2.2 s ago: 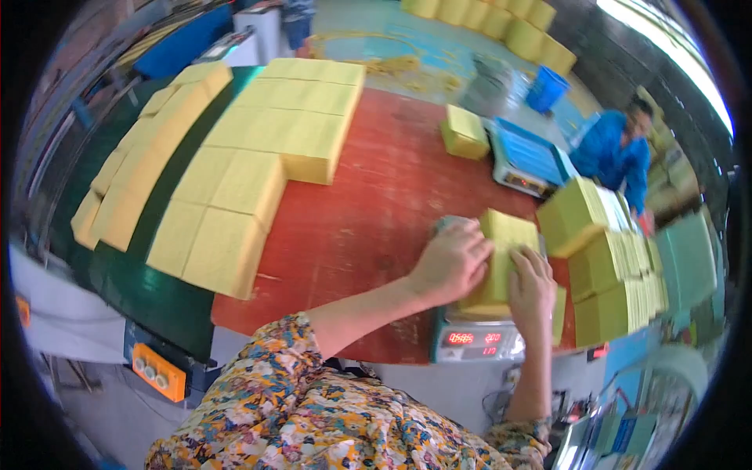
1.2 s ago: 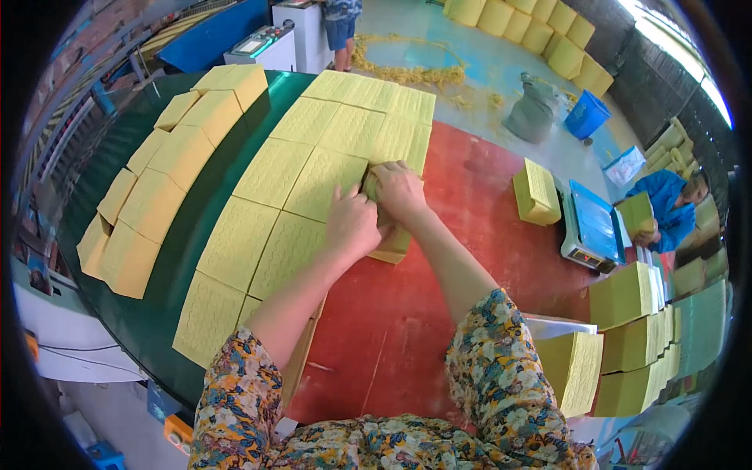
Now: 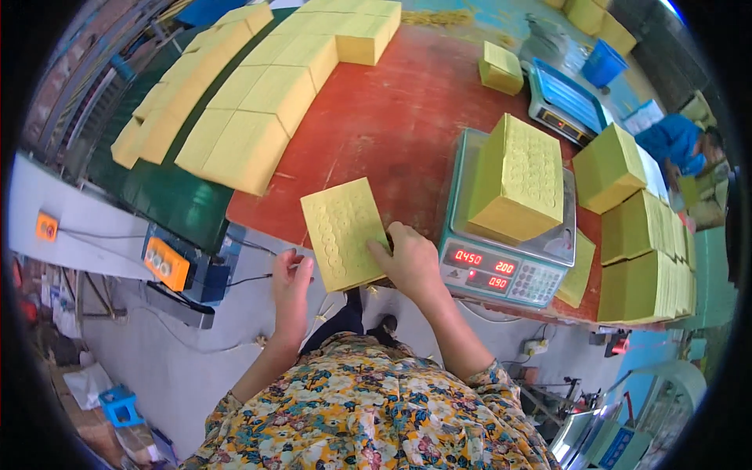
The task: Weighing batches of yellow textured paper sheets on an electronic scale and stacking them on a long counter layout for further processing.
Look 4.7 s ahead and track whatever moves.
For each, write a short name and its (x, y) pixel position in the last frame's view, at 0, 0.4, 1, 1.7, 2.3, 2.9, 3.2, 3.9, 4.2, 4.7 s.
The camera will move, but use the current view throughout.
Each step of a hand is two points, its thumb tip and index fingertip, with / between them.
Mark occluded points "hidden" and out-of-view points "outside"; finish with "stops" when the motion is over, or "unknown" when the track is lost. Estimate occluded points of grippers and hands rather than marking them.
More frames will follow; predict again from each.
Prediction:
yellow paper stack: (517, 182) (517, 182) (517, 182) (517, 182) (517, 182) (496, 210) (497, 199) (511, 190) stops
yellow paper stack: (345, 233) (344, 240) (335, 235) (563, 143) (566, 151) (538, 142) (536, 125) (555, 141) stops
left hand: (307, 260)/(296, 246) (315, 252)/(321, 237) (284, 244)/(309, 237) (541, 97)/(527, 112) (540, 107)/(525, 122) (485, 139)/(485, 138) (485, 136)/(483, 133) (402, 260)/(415, 246) (382, 292)/(395, 285) (380, 298)/(396, 293)
right hand: (372, 243)/(395, 244) (369, 256)/(390, 254) (370, 264)/(372, 249) (580, 167)/(567, 153) (573, 175)/(560, 161) (568, 169)/(548, 153) (564, 152)/(538, 135) (523, 323)/(507, 306) (476, 346)/(461, 337) (457, 344)/(442, 337)

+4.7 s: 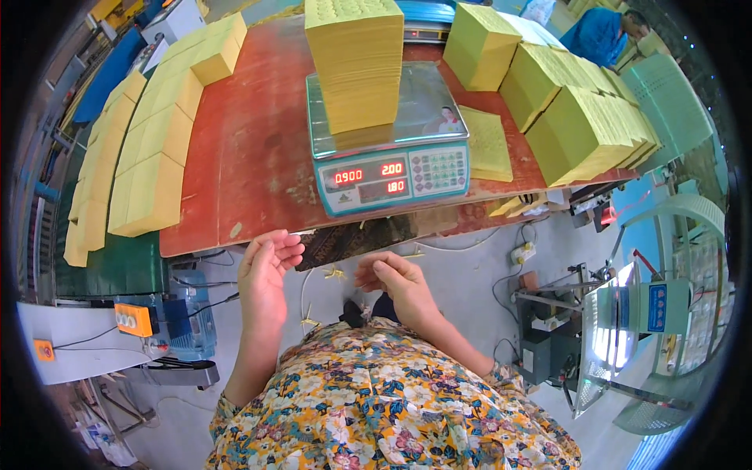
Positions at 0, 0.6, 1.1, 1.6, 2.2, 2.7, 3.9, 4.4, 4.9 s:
yellow paper stack: (360, 101) (360, 101) (360, 101) (360, 101) (360, 101) (360, 101) (334, 125) (339, 121) (399, 148)
yellow paper stack: (355, 35) (355, 35) (355, 35) (355, 35) (355, 35) (355, 35) (320, 56) (323, 52) (404, 65)
thin pile of yellow sheets: (486, 145) (486, 145) (486, 145) (486, 145) (487, 183) (497, 184) (491, 166) stops
left hand: (268, 243)/(284, 233) (339, 157)/(354, 154) (267, 144)/(275, 138) (488, 145)/(485, 129) (506, 172)/(499, 143) (514, 172)/(509, 140) (316, 51)/(326, 52) (317, 41)/(331, 40) (348, 38)/(363, 35)
right hand: (379, 262)/(362, 262) (484, 186)/(472, 181) (486, 134)/(476, 130) (511, 187)/(509, 178) (516, 216)/(503, 214) (503, 198)/(499, 192) (372, 42)/(362, 41) (374, 52)/(362, 53) (442, 92)/(433, 87)

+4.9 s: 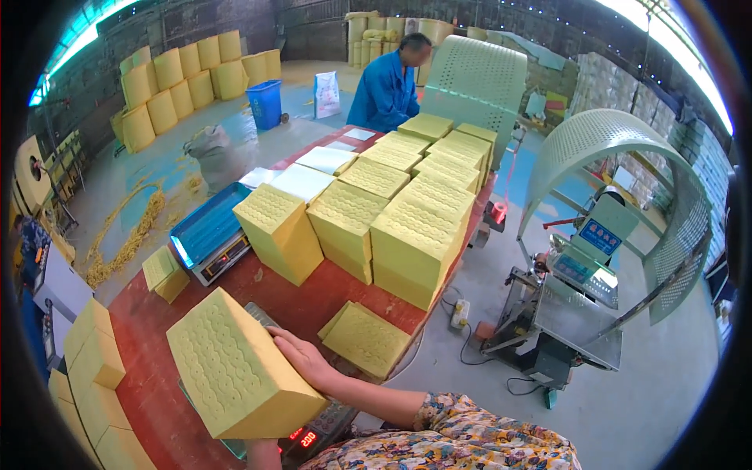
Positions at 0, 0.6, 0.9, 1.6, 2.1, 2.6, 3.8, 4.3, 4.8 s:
yellow paper stack: (284, 411) (297, 393) (304, 394) (308, 389) (330, 388) (364, 342) (346, 297) stops
yellow paper stack: (228, 367) (238, 357) (245, 359) (246, 357) (272, 361) (313, 319) (309, 272) (307, 258) (312, 256)
left hand: (175, 359)/(182, 333) (163, 368)/(156, 332) (191, 329)/(192, 304) (194, 330)/(215, 321) (212, 345)/(235, 330) (248, 315)/(266, 301) (264, 272)/(279, 275) (272, 243)/(283, 251) (279, 248)/(285, 251)
right hand: (276, 340)/(268, 329) (323, 365)/(318, 353) (340, 388)/(337, 375) (331, 377)/(314, 384) (351, 375)/(331, 382) (374, 331)/(350, 338) (354, 310)/(347, 299) (358, 277)/(351, 280) (367, 298)/(365, 294)

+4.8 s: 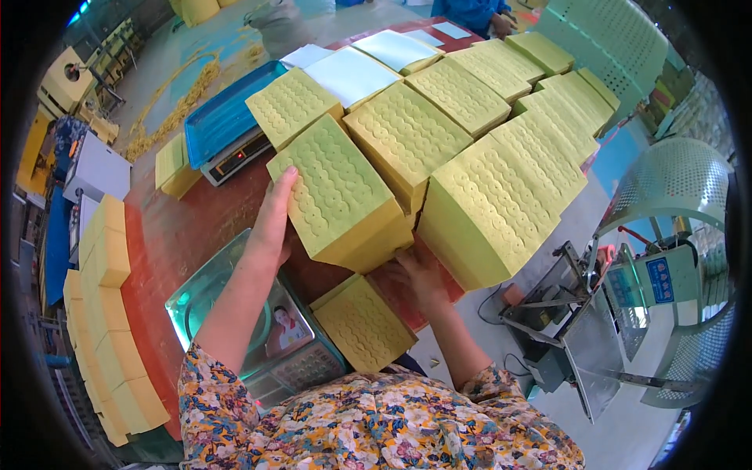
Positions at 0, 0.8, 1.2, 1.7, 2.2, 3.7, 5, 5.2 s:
yellow paper stack: (376, 244) (379, 235) (379, 235) (379, 235) (379, 235) (379, 235) (387, 231) (395, 227)
yellow paper stack: (334, 194) (340, 187) (340, 187) (340, 187) (340, 187) (340, 187) (337, 177) (346, 175)
thin pile of yellow sheets: (363, 324) (357, 320) (360, 313) (363, 313) (358, 344) (351, 330) (322, 360) (322, 360)
electronic scale with steel tray: (256, 329) (256, 329) (256, 329) (256, 329) (256, 329) (211, 371) (201, 360) (201, 360)
left hand: (293, 170)/(309, 166) (280, 249)/(256, 212) (427, 269)/(376, 127) (308, 393)/(319, 382) (198, 395)/(201, 389) (166, 365)/(152, 338) (376, 232)/(388, 177) (377, 233)/(389, 178)
right hand: (400, 249)/(402, 237) (370, 317)/(374, 283) (373, 309)/(378, 277) (382, 302)/(380, 271) (321, 299)/(314, 275) (365, 319)/(377, 291) (373, 255)/(381, 243) (370, 256)/(377, 247)

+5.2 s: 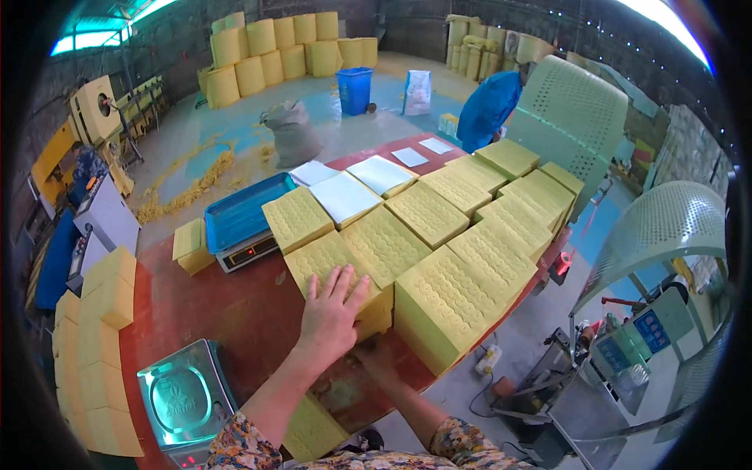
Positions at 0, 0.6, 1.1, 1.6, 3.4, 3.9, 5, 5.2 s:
yellow paper stack: (374, 322) (355, 313) stops
yellow paper stack: (333, 276) (315, 282) (322, 283) stops
yellow paper stack: (114, 302) (114, 302) (114, 302) (114, 302) (145, 311) (146, 363) (140, 462) (138, 414)
left hand: (355, 324)/(365, 279) (365, 339)/(365, 291) (220, 463)/(205, 450) outside/(128, 467) (130, 297)/(128, 291) (132, 350)/(129, 337) (142, 466)/(139, 452) (130, 423)/(135, 404)
right hand: (352, 346)/(359, 340) (355, 343)/(361, 335) (300, 389)/(297, 387) outside (194, 456)/(190, 443) (179, 469)/(174, 465) outside/(149, 465) (149, 445)/(131, 425)

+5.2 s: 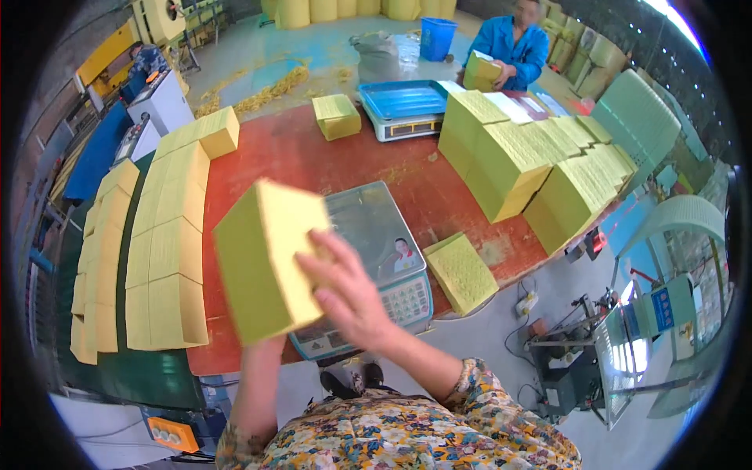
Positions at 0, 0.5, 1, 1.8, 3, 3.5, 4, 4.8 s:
yellow paper stack: (274, 261) (337, 218) (325, 217) (331, 223) stops
yellow paper stack: (217, 130) (217, 130) (217, 130) (217, 130) (241, 199) (232, 329) (236, 338) (255, 360)
left hand: (251, 277)/(258, 254) (297, 259)/(323, 253) (310, 282)/(303, 244) (218, 147)/(220, 148) (256, 186)/(249, 171) (251, 335)/(244, 298) (295, 394)/(281, 374) (230, 382)/(240, 365)
right hand: (320, 291)/(305, 259) (354, 218)/(344, 201) (342, 237)/(333, 218) (266, 329)/(259, 327) (256, 333)/(250, 326) (251, 361)/(234, 345) (210, 325)/(207, 309) (255, 337)/(263, 334)

